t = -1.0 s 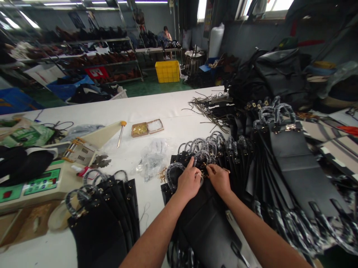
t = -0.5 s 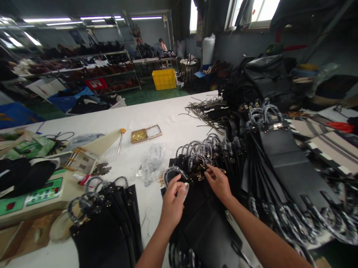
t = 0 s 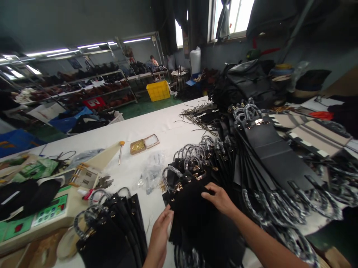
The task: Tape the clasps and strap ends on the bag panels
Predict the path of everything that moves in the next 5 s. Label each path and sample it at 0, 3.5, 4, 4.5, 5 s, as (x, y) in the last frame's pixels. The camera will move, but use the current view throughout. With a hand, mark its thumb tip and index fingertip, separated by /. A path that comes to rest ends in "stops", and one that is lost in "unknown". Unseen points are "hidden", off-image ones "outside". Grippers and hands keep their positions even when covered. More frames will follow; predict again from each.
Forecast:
black bag panel with handles: (197, 220) outside (91, 243) stops

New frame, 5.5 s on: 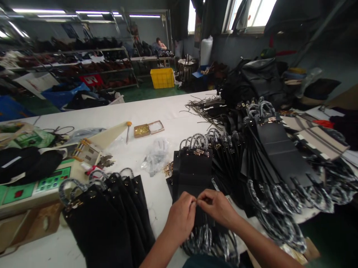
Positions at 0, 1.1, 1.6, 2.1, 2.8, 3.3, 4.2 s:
roll of clear tape: (194, 206) (191, 162) (183, 167) (182, 172) (184, 173) (162, 188) (176, 183)
black bag panel with handles: (195, 186) (195, 186) (195, 186) (195, 186) (195, 186) (176, 194) (162, 172)
left hand: (194, 203)/(197, 206) (191, 155)/(193, 159) (182, 159)/(183, 162) (182, 162)/(183, 165) (182, 163)/(183, 167) (160, 176)/(160, 178) (177, 182)/(175, 171)
right hand: (200, 202)/(199, 205) (197, 150)/(197, 153) (196, 152)/(196, 150) (196, 152)/(199, 152) (195, 152)/(195, 156) (174, 165)/(175, 162) (181, 179)/(180, 181)

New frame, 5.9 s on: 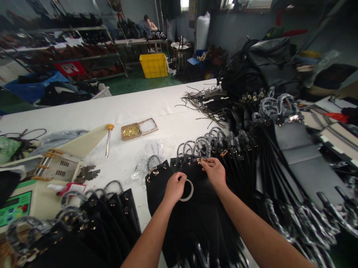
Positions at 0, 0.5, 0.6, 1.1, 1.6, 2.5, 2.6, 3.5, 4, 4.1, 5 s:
roll of clear tape: (185, 190) (184, 196) (178, 201) (162, 210) (149, 231) (188, 205) (187, 205) (190, 181) (190, 183) (190, 183) (183, 183)
black bag panel with handles: (201, 210) (201, 210) (195, 217) (178, 214) (166, 220) (155, 216) stops
left hand: (185, 176)/(187, 178) (182, 181)/(184, 183) (175, 185)/(176, 186) (163, 195)/(165, 196) (147, 213)/(150, 212) (190, 202)/(193, 195) (191, 200)/(195, 198) (190, 173)/(193, 176) (189, 174)/(193, 176) (189, 174)/(192, 176) (180, 171)/(182, 173)
right hand: (202, 161)/(205, 161) (198, 164)/(197, 166) (190, 169)/(189, 168) (193, 185)/(197, 175) (169, 190)/(167, 182) (194, 201)/(192, 204) (195, 199)/(193, 202) (196, 164)/(195, 166) (195, 163)/(193, 164) stops

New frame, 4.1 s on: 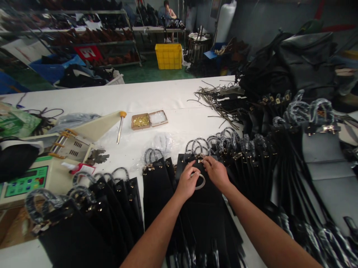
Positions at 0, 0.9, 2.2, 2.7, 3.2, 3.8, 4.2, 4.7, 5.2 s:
roll of clear tape: (197, 181) (190, 180) (195, 200) (190, 198) (189, 201) (190, 200) (190, 199) (190, 200) (185, 210)
left hand: (198, 172)/(201, 174) (189, 168)/(190, 170) (197, 199)/(193, 179) (198, 192)/(199, 192) (189, 185)/(187, 189) (189, 185)/(188, 189) (189, 185)/(189, 188) (189, 185)/(189, 189) (182, 194)/(182, 195)
right hand: (205, 162)/(202, 162) (203, 161)/(203, 160) (202, 196)/(198, 190) (199, 192)/(199, 196) (200, 171)/(200, 175) (196, 158)/(196, 161) (197, 157)/(197, 161) (196, 157)/(196, 160) (194, 159)/(195, 160)

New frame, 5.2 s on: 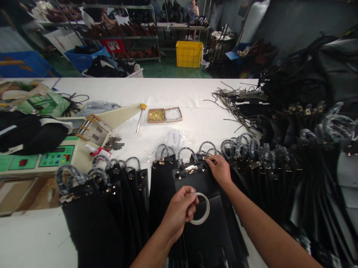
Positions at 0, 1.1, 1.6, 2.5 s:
roll of clear tape: (198, 208) (154, 227) (154, 217) (154, 211)
black bag panel with handles: (201, 214) (169, 203) (172, 204) (174, 200)
black bag panel with handles: (225, 205) (213, 214) stops
left hand: (196, 192)/(195, 193) (158, 199)/(150, 195) (159, 193)/(156, 199) (161, 190)/(156, 197)
right hand: (208, 159)/(208, 161) (224, 182)/(225, 184) (224, 184)/(229, 182) (227, 193)/(234, 181)

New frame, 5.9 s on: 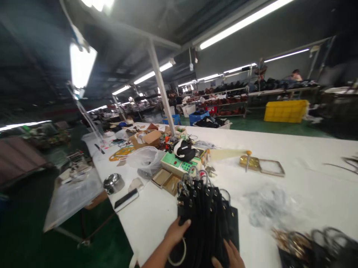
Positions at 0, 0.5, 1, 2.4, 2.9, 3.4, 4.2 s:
roll of clear tape: (177, 251) (173, 231) (188, 248) outside outside outside outside
black bag panel with handles: (187, 234) (182, 230) (178, 259) (213, 195) hidden hidden hidden
black bag panel with handles: (200, 234) (193, 232) (192, 200) stops
left hand: (191, 222)/(187, 219) (184, 206)/(180, 210) (186, 220)/(186, 212) outside outside outside outside

